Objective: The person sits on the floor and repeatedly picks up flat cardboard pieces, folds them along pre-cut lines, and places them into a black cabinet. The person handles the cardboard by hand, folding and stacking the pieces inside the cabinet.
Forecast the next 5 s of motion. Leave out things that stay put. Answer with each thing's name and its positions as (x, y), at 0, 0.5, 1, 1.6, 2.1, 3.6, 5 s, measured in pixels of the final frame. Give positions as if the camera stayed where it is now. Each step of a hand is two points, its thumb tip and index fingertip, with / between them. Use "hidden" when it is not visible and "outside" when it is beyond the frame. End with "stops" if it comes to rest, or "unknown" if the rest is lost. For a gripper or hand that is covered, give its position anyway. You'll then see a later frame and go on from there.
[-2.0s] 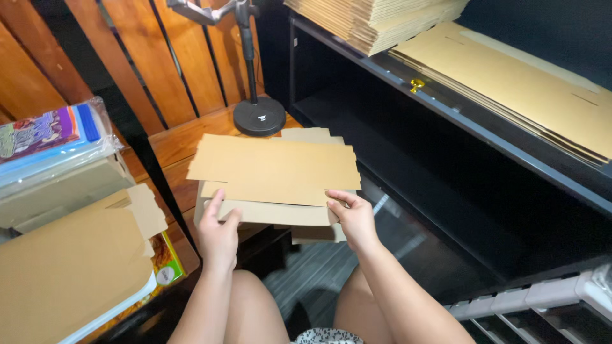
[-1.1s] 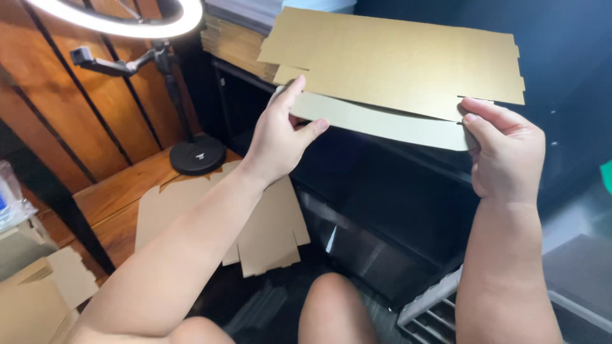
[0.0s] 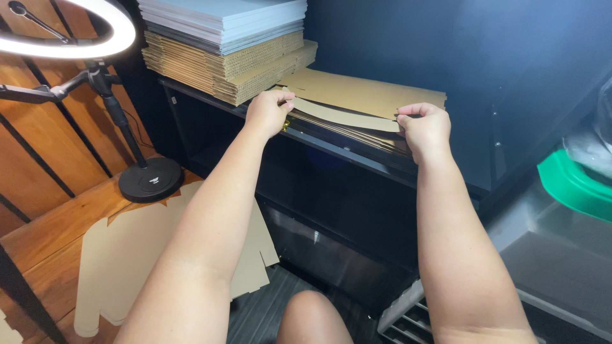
flat brown cardboard box blank: (361, 98) (357, 102) (358, 103) (357, 102) (355, 102) (285, 118) (285, 118)
flat brown cardboard box blank: (158, 244) (158, 244) (158, 244) (158, 244) (158, 244) (158, 244) (172, 247)
left hand: (292, 104)/(294, 96) (290, 109)/(294, 104) (289, 109)/(292, 106) (290, 109)/(294, 106) (282, 114)/(282, 99) (121, 298)/(96, 296) (121, 299)/(99, 296)
right hand: (401, 119)/(402, 111) (386, 138)/(395, 128) (382, 148)/(395, 135) (381, 147)/(392, 139) (387, 144)/(399, 135) (264, 248)/(273, 240) (263, 217)/(251, 221)

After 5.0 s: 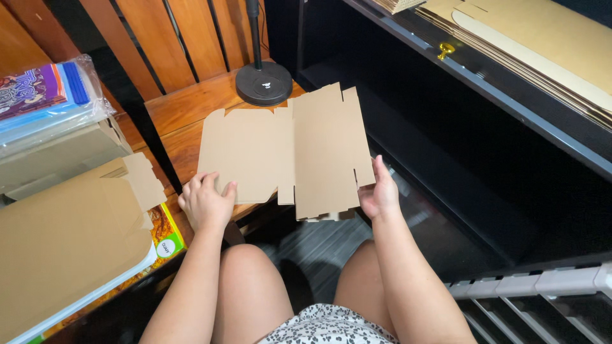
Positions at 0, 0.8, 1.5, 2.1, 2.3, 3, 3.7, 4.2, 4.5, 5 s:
flat brown cardboard box blank: (292, 155) (265, 143) (256, 154) (281, 150) (277, 162) (262, 161) (309, 123) (540, 33) outside (606, 16)
left hand: (233, 185)/(217, 176) (197, 179)/(189, 170) (178, 177)/(195, 177) (236, 187)/(220, 181) (232, 197)/(213, 184) (208, 194)/(180, 191) (220, 180)/(164, 165) (366, 50)/(358, 27) outside outside
right hand: (378, 153)/(363, 153) (283, 166)/(296, 154) (288, 160)/(290, 153) (271, 181)/(280, 174) (295, 173)/(302, 171) (321, 173)/(330, 166) (397, 165)/(433, 124) outside outside outside

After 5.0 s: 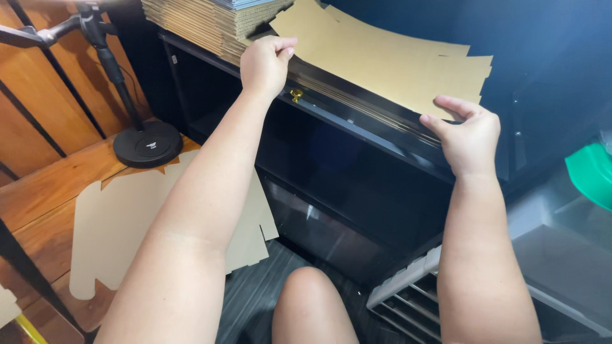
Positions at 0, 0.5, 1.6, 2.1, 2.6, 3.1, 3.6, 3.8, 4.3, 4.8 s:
flat brown cardboard box blank: (382, 62) (379, 76) (369, 78) (372, 77) (280, 82) stops
left hand: (288, 49)/(295, 40) (295, 66)/(297, 56) (289, 68)/(294, 62) (287, 68)/(294, 64) (277, 85)/(271, 66) (151, 211)/(141, 202) (126, 253)/(123, 250) (123, 252)/(119, 250) (136, 244)/(105, 242) (136, 246)/(107, 243)
right hand: (421, 118)/(435, 101) (414, 124)/(427, 111) (412, 129)/(419, 120) (413, 128)/(420, 121) (423, 134)/(449, 108) (324, 159)/(326, 153) (259, 212)/(270, 203) (259, 212)/(270, 208) (260, 215)/(268, 212) (264, 211)/(268, 208)

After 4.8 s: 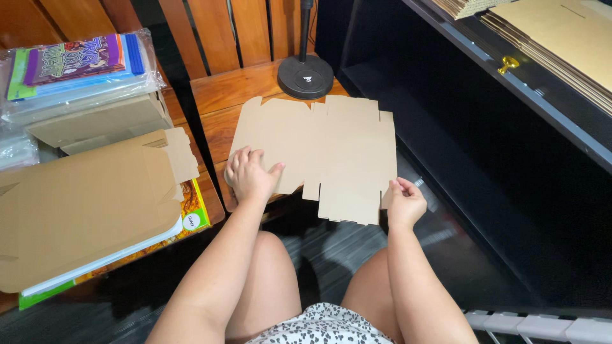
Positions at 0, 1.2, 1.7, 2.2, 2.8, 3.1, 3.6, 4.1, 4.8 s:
flat brown cardboard box blank: (314, 153) (310, 138) (294, 146) (295, 146) (308, 152) (311, 129) (307, 112) (320, 106) outside
left hand: (281, 165)/(262, 154) (216, 155)/(248, 149) (253, 157)/(253, 155) (252, 155)/(250, 152) (258, 142)/(250, 139) (274, 129)/(261, 123) (283, 127)/(261, 123) (252, 136)/(207, 128) (501, 118)/(520, 14)
right hand: (393, 182)/(398, 180) (314, 156)/(310, 145) (325, 165)/(341, 160) (323, 172)/(327, 161) (359, 176)/(357, 160) (428, 155)/(378, 147) (346, 171)/(347, 168) (374, 158)/(389, 142) outside

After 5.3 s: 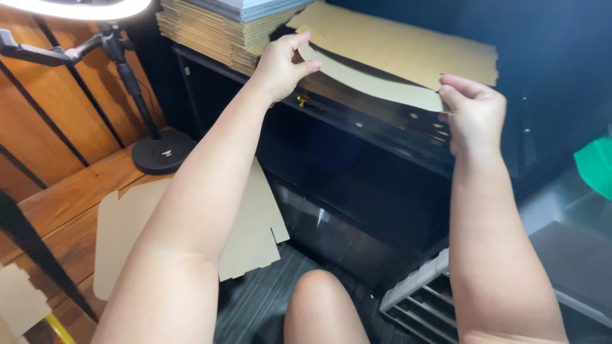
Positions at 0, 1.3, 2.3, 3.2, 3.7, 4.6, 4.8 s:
flat brown cardboard box blank: (392, 55) (388, 74) (379, 75) (379, 73) (281, 126) stops
left hand: (320, 65)/(308, 30) (312, 87)/(311, 76) (299, 81)/(305, 72) (304, 79)/(309, 75) (301, 75)/(298, 62) (114, 265)/(106, 260) (116, 267)/(95, 263)
right hand: (441, 88)/(441, 77) (407, 128)/(417, 114) (402, 121)/(417, 113) (398, 121)/(411, 120) (437, 108)/(450, 113) (271, 223)/(278, 212) (270, 222)/(278, 210)

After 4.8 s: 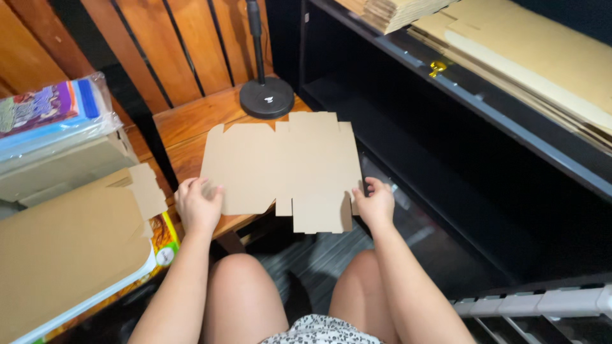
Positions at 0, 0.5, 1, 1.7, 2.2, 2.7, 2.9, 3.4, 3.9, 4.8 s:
flat brown cardboard box blank: (282, 170) (282, 170) (282, 170) (282, 170) (281, 168) (280, 165) (276, 165) (247, 145) (231, 155) (235, 164)
left hand: (219, 189)/(206, 181) (235, 192)/(206, 179) (235, 191)/(208, 179) (316, 231)/(309, 195) (314, 239)/(318, 203) (312, 210)/(315, 201) (298, 201)/(304, 193) (223, 191)/(231, 191) (205, 204)/(204, 200) (223, 204)/(202, 202)
right hand: (355, 190)/(366, 180) (354, 195)/(365, 190) (357, 190)/(365, 186) (365, 182)/(369, 177) (363, 184)/(369, 178) (376, 180)/(371, 182) (374, 180)/(370, 183) (364, 184)/(365, 182) (369, 175)/(370, 172) (340, 181)/(341, 178)

